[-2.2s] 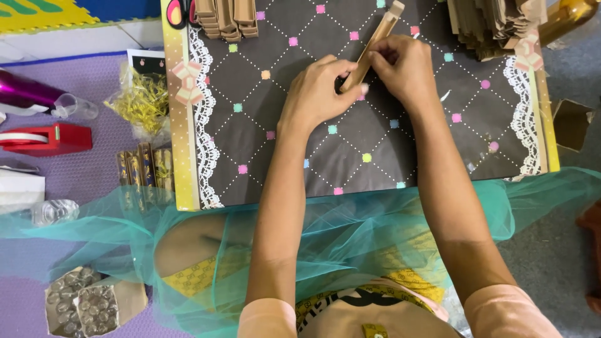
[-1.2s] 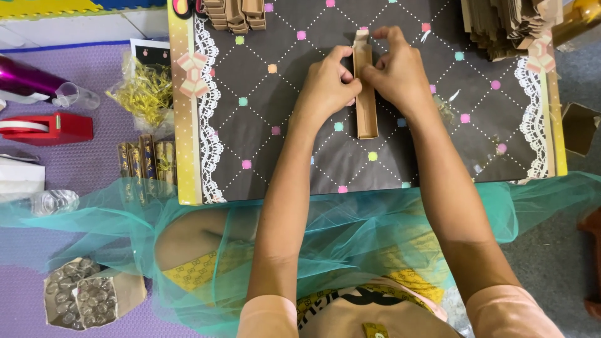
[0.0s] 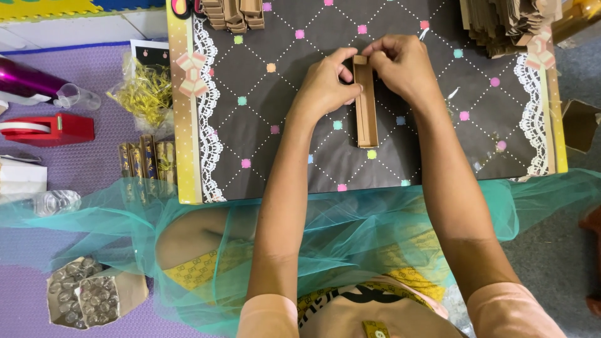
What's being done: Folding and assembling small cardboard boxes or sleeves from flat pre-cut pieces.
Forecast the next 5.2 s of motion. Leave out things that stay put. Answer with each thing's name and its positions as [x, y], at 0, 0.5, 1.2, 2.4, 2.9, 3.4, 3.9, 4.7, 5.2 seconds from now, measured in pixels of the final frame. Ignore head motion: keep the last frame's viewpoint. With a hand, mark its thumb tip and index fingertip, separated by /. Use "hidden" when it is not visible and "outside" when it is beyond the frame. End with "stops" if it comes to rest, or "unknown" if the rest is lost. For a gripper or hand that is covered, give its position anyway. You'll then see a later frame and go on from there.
narrow brown cardboard box: [365, 101] [366, 103] [367, 104] [355, 66] [360, 62] [358, 62] [342, 62] [358, 33] [375, 49]
left hand: [353, 90]/[357, 54] [362, 90]/[357, 52] [361, 90]/[359, 55] [340, 71]/[342, 63] [340, 66]/[343, 67] [353, 70]/[354, 68] [357, 69]/[362, 73] [352, 72]/[350, 67] [346, 77]/[346, 78]
right hand: [379, 56]/[364, 58] [375, 54]/[366, 54] [370, 62]/[364, 61] [364, 78]/[367, 69] [372, 71]/[375, 66] [368, 72]/[370, 67] [364, 74]/[370, 69] [365, 87]/[363, 68] [372, 69]/[365, 61]

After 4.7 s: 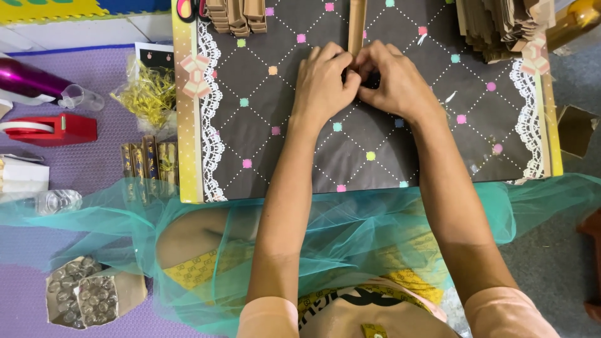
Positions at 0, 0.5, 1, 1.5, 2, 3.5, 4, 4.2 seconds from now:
narrow brown cardboard box: [356, 36] [373, 51] [363, 63] [348, 64] [340, 52] [364, 66] stops
left hand: [350, 74]/[348, 69] [345, 78]/[344, 80] [336, 71]/[336, 73] [338, 72]/[343, 71] [346, 75]/[351, 73] stops
right hand: [362, 88]/[360, 70] [369, 71]/[363, 64] [371, 71]/[377, 65] [369, 76]/[371, 71] [364, 87]/[363, 81] [370, 72]/[373, 65] stops

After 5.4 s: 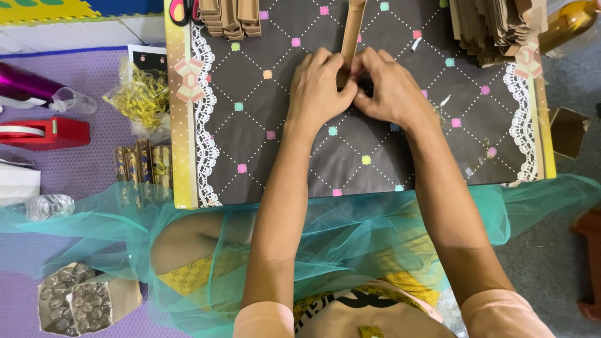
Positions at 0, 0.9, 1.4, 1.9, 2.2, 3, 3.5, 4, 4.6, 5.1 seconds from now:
narrow brown cardboard box: [350, 39] [355, 65] [350, 67] [333, 61] [341, 44] [358, 60] [352, 67] [330, 67] [349, 40] [357, 63]
left hand: [347, 80]/[338, 74] [338, 76]/[337, 74] [335, 75]/[336, 75] [337, 77]/[341, 75] [344, 74]/[348, 67] [337, 75]/[339, 71] [341, 74]/[344, 73] [341, 76]/[345, 76] [350, 76]/[343, 71] [330, 76]/[331, 78]
right hand: [360, 94]/[358, 72] [363, 73]/[369, 67] [364, 76]/[370, 70] [354, 90]/[358, 80] [354, 88]/[355, 80] [367, 66]/[373, 61] [361, 75]/[365, 69] [356, 83]/[358, 76] [364, 83]/[359, 66] [367, 68]/[372, 62]

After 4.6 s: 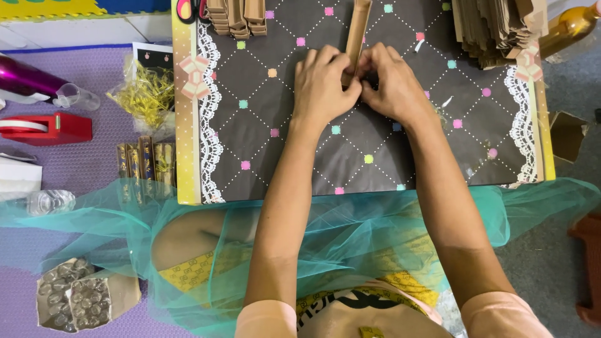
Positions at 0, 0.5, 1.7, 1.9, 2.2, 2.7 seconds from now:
narrow brown cardboard box: [354, 43] [361, 66] [343, 69] [311, 43] [241, 9] [234, 7]
left hand: [354, 78]/[347, 74] [334, 78]/[335, 79] [310, 83]/[307, 91] [284, 70]/[290, 71] [250, 22]/[250, 23] [241, 12]/[239, 12]
right hand: [368, 86]/[363, 68] [371, 71]/[375, 65] [388, 66]/[386, 50] [385, 59]/[397, 21] [379, 58]/[388, 36] [380, 59]/[386, 43]

